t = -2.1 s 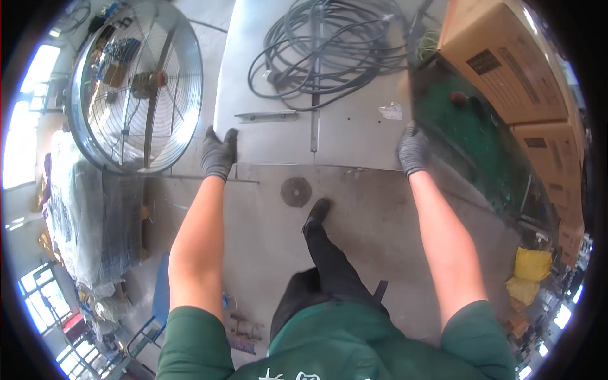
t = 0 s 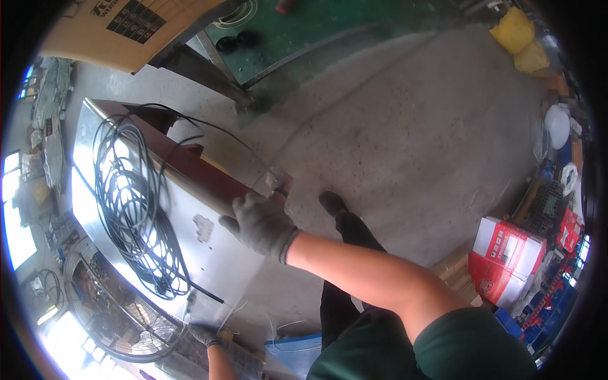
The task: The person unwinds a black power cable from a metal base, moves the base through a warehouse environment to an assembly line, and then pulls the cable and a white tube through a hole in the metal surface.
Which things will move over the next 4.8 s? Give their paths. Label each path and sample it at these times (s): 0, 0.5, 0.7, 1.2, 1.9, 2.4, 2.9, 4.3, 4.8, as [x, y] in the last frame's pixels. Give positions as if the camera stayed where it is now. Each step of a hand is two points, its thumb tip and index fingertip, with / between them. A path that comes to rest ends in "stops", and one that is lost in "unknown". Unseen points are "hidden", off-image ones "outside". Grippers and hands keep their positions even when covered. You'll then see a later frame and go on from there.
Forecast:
stainless steel strapping machine: [161, 204] [137, 241] [115, 284] outside outside outside outside hidden hidden
left hand: [199, 320]/[200, 315] [187, 354]/[190, 347] [175, 378]/[179, 373] outside outside outside outside unknown
right hand: [225, 221]/[245, 212] [203, 311]/[223, 293] [172, 370]/[183, 352] outside outside unknown

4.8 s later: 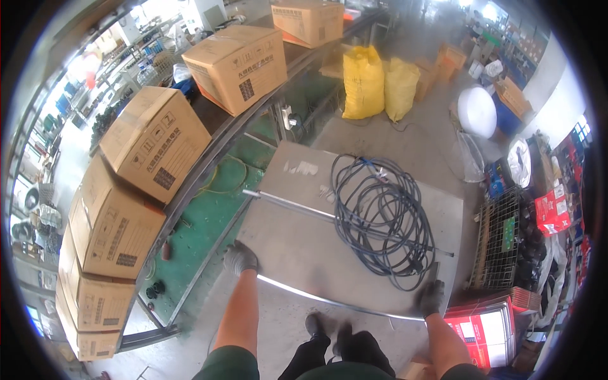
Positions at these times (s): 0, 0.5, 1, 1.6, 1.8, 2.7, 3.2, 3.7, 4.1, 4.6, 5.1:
stainless steel strapping machine: [347, 231] [323, 132] [325, 105] [378, 110] [397, 119] [373, 165] stops
coiled black power cable: [382, 218] [382, 218] [382, 218] [394, 94] [411, 105] [405, 77] [385, 77] [390, 81] [386, 78] [382, 78] [359, 53]
left hand: [237, 243]/[235, 248] [251, 137]/[242, 143] [267, 117]/[260, 117] [319, 118]/[318, 120] [337, 117]/[336, 119] [328, 88]/[324, 85] [359, 67]/[362, 59] [355, 64]/[356, 64] [346, 60]/[346, 59] [344, 60]/[347, 61] [330, 35]/[329, 33]
right hand: [430, 285]/[435, 284] [412, 190]/[416, 192] [397, 137]/[398, 137] [410, 92]/[413, 88] [431, 100]/[434, 98] [405, 65]/[402, 64] [365, 60]/[368, 61] [362, 60]/[361, 62] [348, 57]/[346, 60] [346, 53]/[343, 57] [349, 74]/[353, 73]

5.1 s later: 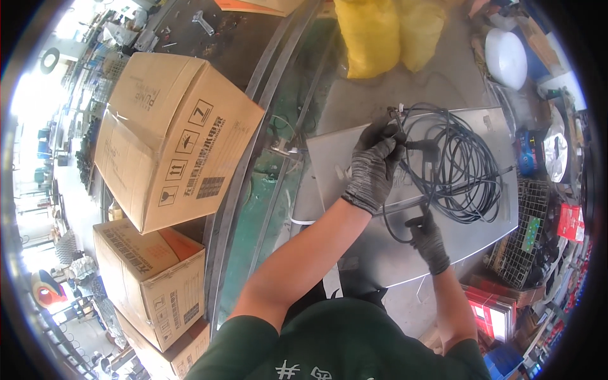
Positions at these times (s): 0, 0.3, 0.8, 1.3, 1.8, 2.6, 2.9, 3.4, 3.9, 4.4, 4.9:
coiled black power cable: [448, 166] [428, 165] [345, 165] [373, 149] [413, 128] [375, 141] [348, 163] [344, 155] [365, 136] [346, 149] [370, 141]
thin black cord: hidden hidden hidden hidden hidden hidden hidden hidden [291, 142] [288, 159] [299, 149]
left hand: [390, 145]/[384, 123] [320, 181]/[312, 154] [267, 217]/[276, 208] [266, 180]/[268, 175] [292, 131]/[292, 130] [303, 145]/[295, 143] [294, 166]/[287, 159] [274, 159]/[275, 159] [300, 147]/[297, 145] [297, 176]/[297, 176] [302, 156]/[301, 154]
right hand: [415, 225]/[422, 203] [457, 206]/[465, 199] [271, 225]/[273, 206] [327, 149]/[328, 140] [356, 138]/[359, 130] [337, 149]/[338, 143] [325, 160]/[326, 155] [320, 155]/[321, 152] [334, 144]/[336, 139] [323, 153]/[326, 148] [336, 146]/[339, 141]

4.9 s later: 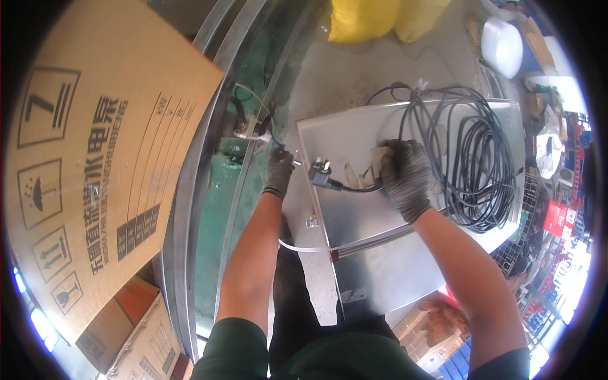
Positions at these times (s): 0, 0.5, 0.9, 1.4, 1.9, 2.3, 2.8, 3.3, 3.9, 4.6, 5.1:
coiled black power cable: [463, 159] [518, 139] [538, 148] [535, 137] [536, 132] [520, 136] [486, 138] [454, 191] [458, 252] [521, 153] [518, 141]
thin black cord: [274, 139] [262, 112] [274, 113] [258, 114] hidden hidden hidden hidden [254, 161] [264, 112] [268, 113]
left hand: [280, 152]/[278, 148] [274, 113]/[270, 111] [288, 121]/[281, 106] [266, 112]/[267, 106] [279, 119]/[276, 115] [284, 153]/[275, 154] [241, 248]/[239, 246] [250, 251]/[245, 247] [232, 230]/[234, 226] [257, 109]/[259, 109] [294, 107]/[294, 106]
right hand: [381, 154]/[384, 141] [433, 141]/[436, 131] [454, 141]/[455, 134] [450, 135]/[451, 125] [444, 132]/[444, 124] [414, 136]/[416, 124] [380, 138]/[384, 125] [359, 181]/[360, 166] [369, 228]/[368, 214] [427, 149]/[428, 138] [424, 143]/[427, 132]

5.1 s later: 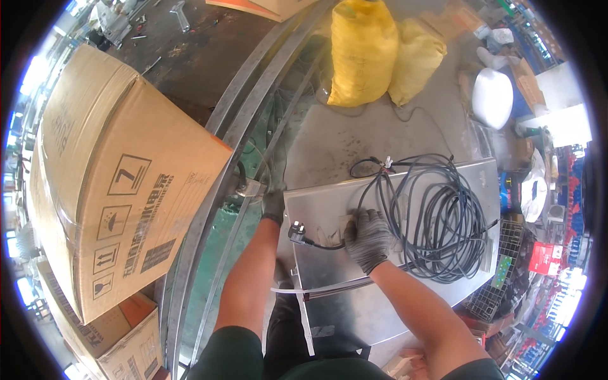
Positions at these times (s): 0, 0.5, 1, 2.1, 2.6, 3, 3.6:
coiled black power cable: [432, 218] [411, 222] [398, 222] [406, 213] [419, 202] [426, 207] [421, 211]
thin black cord: [269, 176] [303, 162] stops
left hand: [283, 185]/[284, 184] [271, 202]/[270, 201] [267, 198]/[269, 198] [273, 187]/[269, 193] [276, 184]/[265, 189] [268, 187]/[270, 191] [272, 218]/[273, 214]
right hand: [353, 224]/[358, 215] [343, 223]/[347, 215] [343, 222]/[347, 214] [347, 217]/[353, 208] [355, 211]/[360, 203] [354, 215]/[360, 206] [340, 221]/[353, 207]

